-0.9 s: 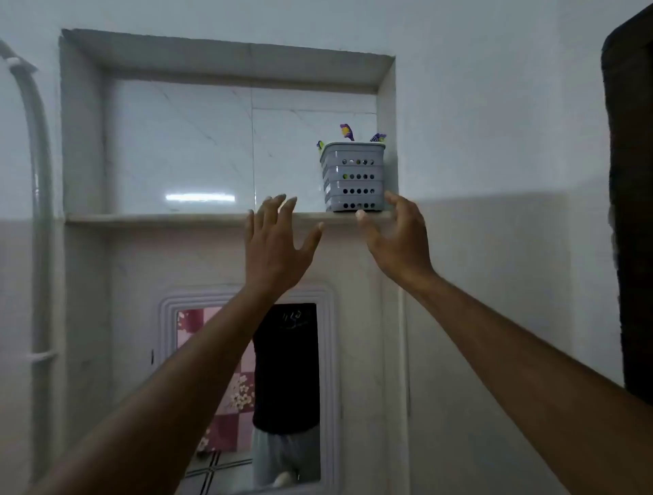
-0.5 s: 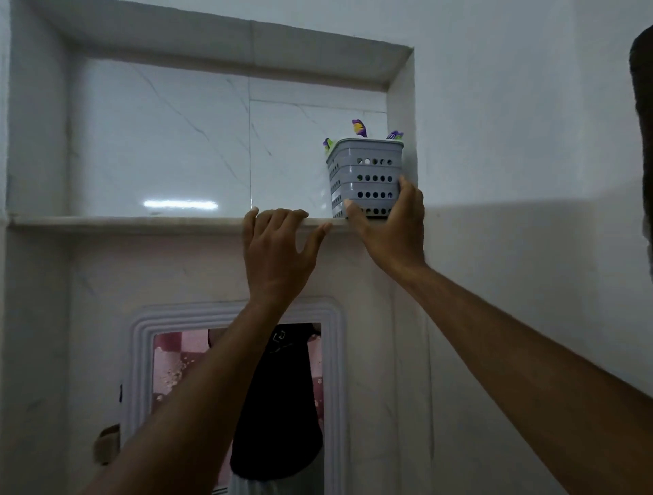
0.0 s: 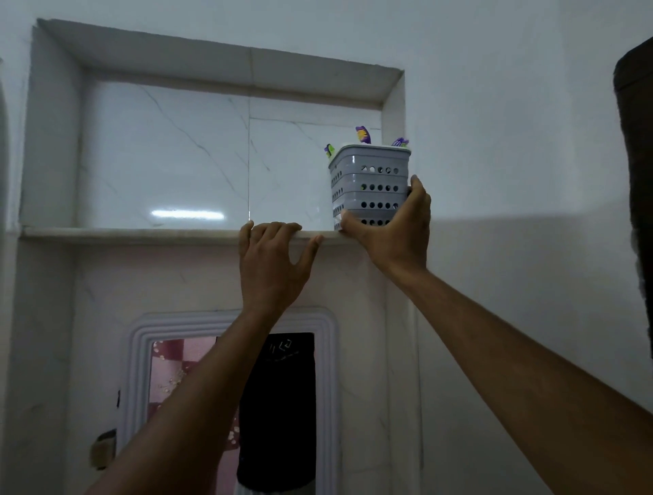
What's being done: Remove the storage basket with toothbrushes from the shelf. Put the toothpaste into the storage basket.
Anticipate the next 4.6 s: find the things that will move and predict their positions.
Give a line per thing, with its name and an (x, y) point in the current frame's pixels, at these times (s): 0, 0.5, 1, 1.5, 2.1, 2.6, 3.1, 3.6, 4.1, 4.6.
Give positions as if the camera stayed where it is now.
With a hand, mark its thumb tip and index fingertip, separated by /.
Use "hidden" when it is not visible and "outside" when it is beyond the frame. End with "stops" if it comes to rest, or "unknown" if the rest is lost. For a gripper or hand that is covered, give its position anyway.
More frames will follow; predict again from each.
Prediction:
gray perforated toothbrush basket: (370, 188) (416, 273) outside outside outside outside outside outside outside outside
left hand: (316, 237)/(296, 230) (338, 288)/(309, 264) outside outside outside outside outside outside outside outside
right hand: (343, 214)/(409, 178) (380, 278)/(446, 239) outside outside outside outside outside outside outside outside

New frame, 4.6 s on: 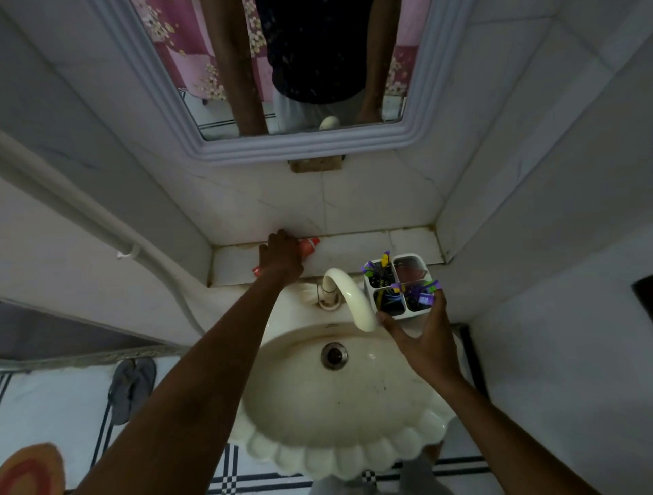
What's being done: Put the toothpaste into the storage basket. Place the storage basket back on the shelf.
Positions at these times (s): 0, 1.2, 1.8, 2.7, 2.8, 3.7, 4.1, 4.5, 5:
gray perforated toothbrush basket: (400, 288) (405, 297) (406, 298) (401, 294) (402, 293) outside hidden hidden hidden
red toothpaste tube with white cap: (410, 272) (423, 281) (422, 282) (417, 280) (417, 277) hidden hidden hidden hidden
red toothpaste tube with red cap: (289, 255) (418, 313) (414, 314) (398, 309) (397, 305) hidden hidden hidden hidden
left hand: (296, 264)/(291, 242) (387, 280)/(386, 277) (384, 286)/(384, 288) (368, 271)/(357, 265) (367, 269)/(356, 262) outside unknown
right hand: (381, 317)/(430, 281) (415, 306)/(428, 282) (415, 308)/(433, 280) (370, 323)/(434, 287) (369, 320)/(430, 285) outside unknown

